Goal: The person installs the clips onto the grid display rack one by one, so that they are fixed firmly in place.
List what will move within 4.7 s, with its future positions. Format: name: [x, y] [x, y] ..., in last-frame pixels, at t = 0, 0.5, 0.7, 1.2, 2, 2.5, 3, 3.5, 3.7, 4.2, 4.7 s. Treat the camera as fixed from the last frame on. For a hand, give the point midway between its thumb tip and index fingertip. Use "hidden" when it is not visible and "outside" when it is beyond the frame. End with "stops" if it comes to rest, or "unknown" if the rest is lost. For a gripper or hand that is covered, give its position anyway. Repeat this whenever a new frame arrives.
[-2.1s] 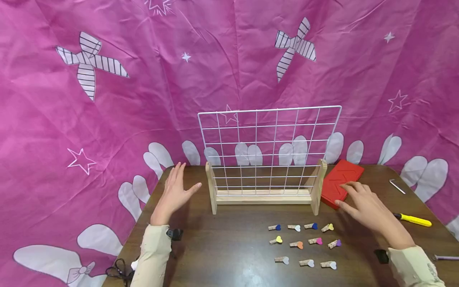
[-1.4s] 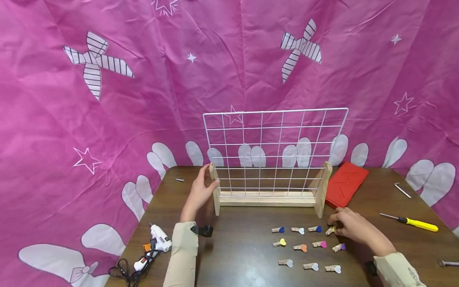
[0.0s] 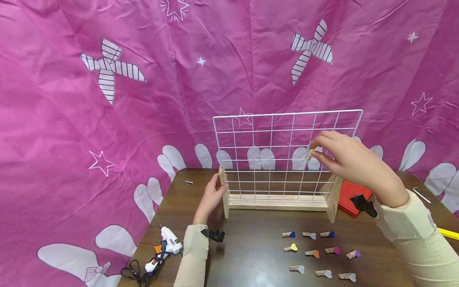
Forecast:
wooden clip with yellow heart: [310, 155] [282, 131] [267, 124] [236, 111] [214, 113] stops
right hand: [312, 155] [283, 129] [267, 121] [237, 108] [217, 105] [216, 109] [242, 121] [269, 164] [275, 185] [283, 225] [292, 237]

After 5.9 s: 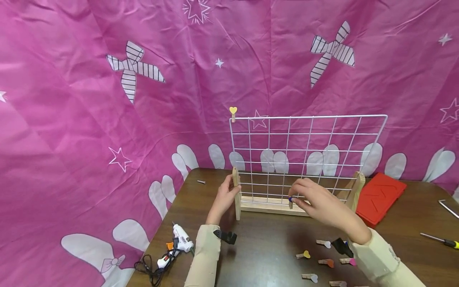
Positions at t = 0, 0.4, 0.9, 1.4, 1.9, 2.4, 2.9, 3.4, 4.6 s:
wooden clip with blue heart: [290, 203] [276, 172] [253, 122] [243, 112] stops
wooden clip with white heart: [323, 243] [323, 243] [323, 243] [323, 243] [323, 243] [323, 243] [323, 243] [323, 243] [320, 231]
right hand: [289, 199] [276, 168] [257, 118] [248, 108] [247, 108] [280, 137] [305, 187] [322, 234] [319, 231]

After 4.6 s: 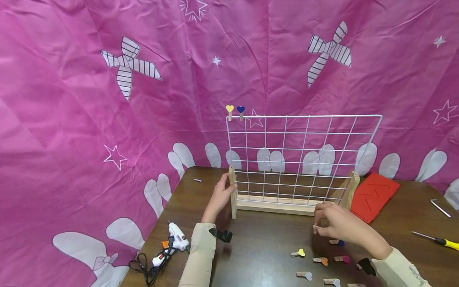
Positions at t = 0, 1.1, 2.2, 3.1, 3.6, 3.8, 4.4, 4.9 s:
wooden clip with white heart: [316, 230] [274, 133] [255, 113] stops
right hand: [314, 229] [276, 130] [255, 108] [295, 149] [317, 196] [327, 213] [340, 244] [340, 246]

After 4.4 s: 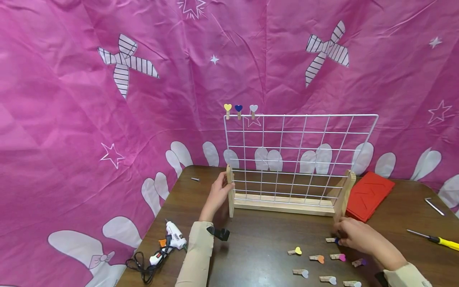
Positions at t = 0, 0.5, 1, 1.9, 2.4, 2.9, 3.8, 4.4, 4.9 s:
wooden clip with blue heart: [334, 240] [332, 240] [327, 229] [293, 163] [272, 112] [266, 111] stops
right hand: [336, 242] [336, 244] [327, 229] [295, 159] [278, 109] [271, 107] [277, 111] [297, 167] [296, 226]

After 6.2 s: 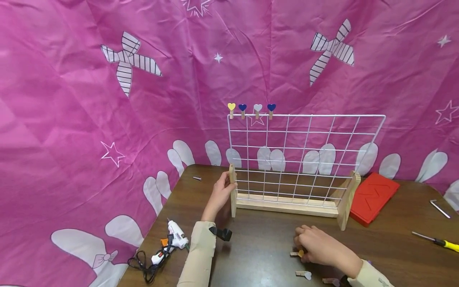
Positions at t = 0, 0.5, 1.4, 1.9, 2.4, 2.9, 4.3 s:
wooden clip with yellow heart: [298, 254] [293, 224] [291, 156] [284, 108] [285, 111] stops
right hand: [300, 258] [295, 228] [291, 152] [289, 104] [285, 109] [301, 118] [343, 256]

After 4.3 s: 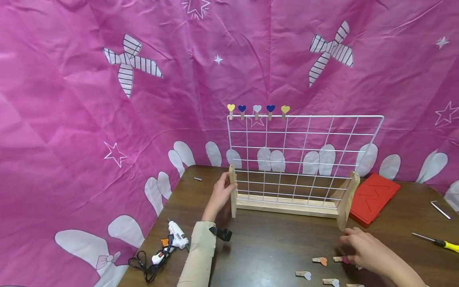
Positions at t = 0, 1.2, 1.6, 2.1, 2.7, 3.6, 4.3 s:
wooden clip with pink heart: [341, 259] [335, 244] [324, 192] [308, 125] [299, 113] stops
right hand: [342, 255] [335, 244] [327, 194] [311, 121] [300, 109] [329, 130] [346, 193]

